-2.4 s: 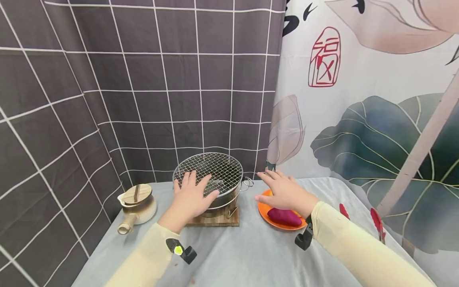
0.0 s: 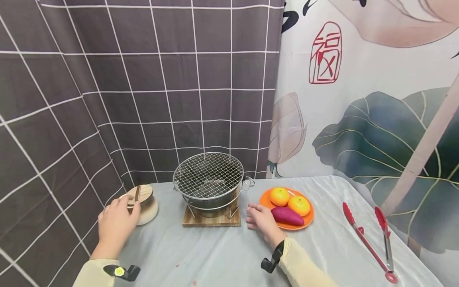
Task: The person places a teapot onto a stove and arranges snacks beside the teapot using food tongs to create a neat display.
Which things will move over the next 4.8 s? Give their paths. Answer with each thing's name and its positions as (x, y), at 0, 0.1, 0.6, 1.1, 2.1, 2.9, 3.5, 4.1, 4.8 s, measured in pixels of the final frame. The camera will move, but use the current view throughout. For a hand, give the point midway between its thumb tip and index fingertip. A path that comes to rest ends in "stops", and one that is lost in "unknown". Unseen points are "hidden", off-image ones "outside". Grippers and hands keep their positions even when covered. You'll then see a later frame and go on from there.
left hand: (135, 202) (133, 203) (129, 207) (127, 208) (127, 212) (134, 220) (135, 220) stops

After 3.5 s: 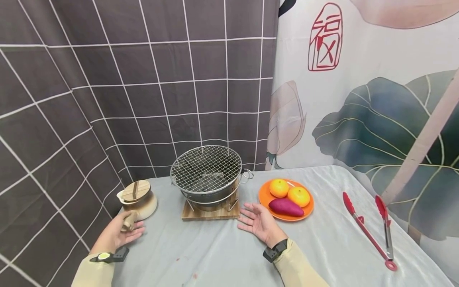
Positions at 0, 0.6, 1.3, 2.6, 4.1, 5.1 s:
ceramic teapot with wooden lid: (139, 201) (140, 201) (140, 200) (140, 200) (143, 187) (140, 176)
left hand: (134, 216) (137, 216) (136, 216) (138, 216) (138, 201) (135, 189)

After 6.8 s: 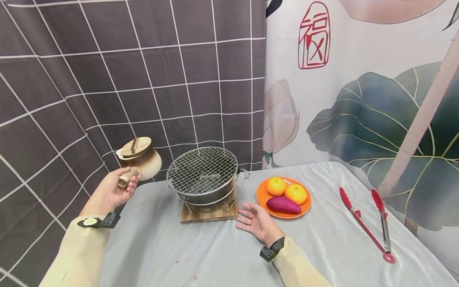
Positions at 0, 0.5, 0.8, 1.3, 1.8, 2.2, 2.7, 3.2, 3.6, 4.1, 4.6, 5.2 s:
ceramic teapot with wooden lid: (141, 160) (146, 155) (151, 153) (157, 150) (164, 148) (170, 147) (175, 149) (178, 150) (179, 152) stops
left hand: (135, 173) (141, 167) (145, 165) (152, 161) (159, 159) (165, 159) (171, 160) (174, 161) (175, 163) stops

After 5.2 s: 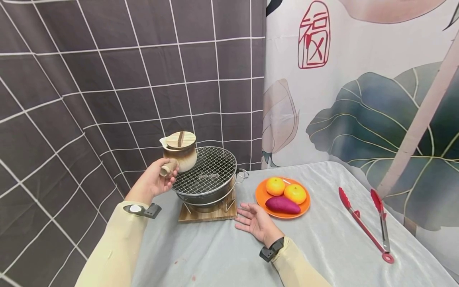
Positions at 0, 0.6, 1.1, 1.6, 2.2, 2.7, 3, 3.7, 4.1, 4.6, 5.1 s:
left hand: (176, 165) (173, 166) (170, 166) (158, 168) (152, 190) (160, 205) (166, 210) (172, 216) (176, 217) stops

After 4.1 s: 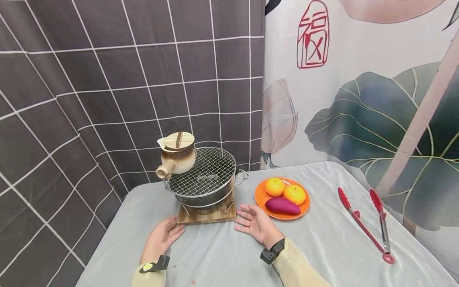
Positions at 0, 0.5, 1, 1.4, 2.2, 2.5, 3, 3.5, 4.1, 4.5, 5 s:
right hand: (247, 208) (246, 208) (247, 208) (252, 201) (281, 184) (292, 183) (322, 186) (358, 202) (375, 216) (375, 221) (375, 224)

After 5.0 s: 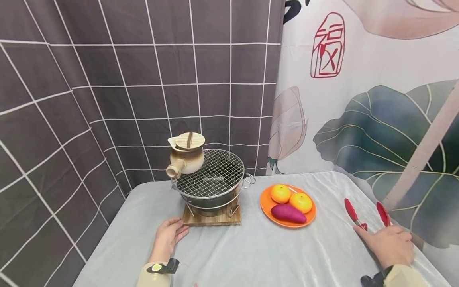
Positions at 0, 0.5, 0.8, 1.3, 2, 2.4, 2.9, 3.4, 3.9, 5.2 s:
red food tongs: (375, 230) (375, 222) (366, 215) (351, 213) (339, 209) (336, 213) (330, 216) (327, 217) (326, 218) (325, 194)
orange mandarin: (301, 203) (301, 203) (301, 203) (301, 203) (301, 203) (301, 203) (301, 203) (301, 203) (300, 203) (298, 181)
right hand: (381, 236) (380, 226) (369, 219) (353, 215) (343, 212) (339, 213) (334, 216) (332, 219) (332, 219) (327, 198)

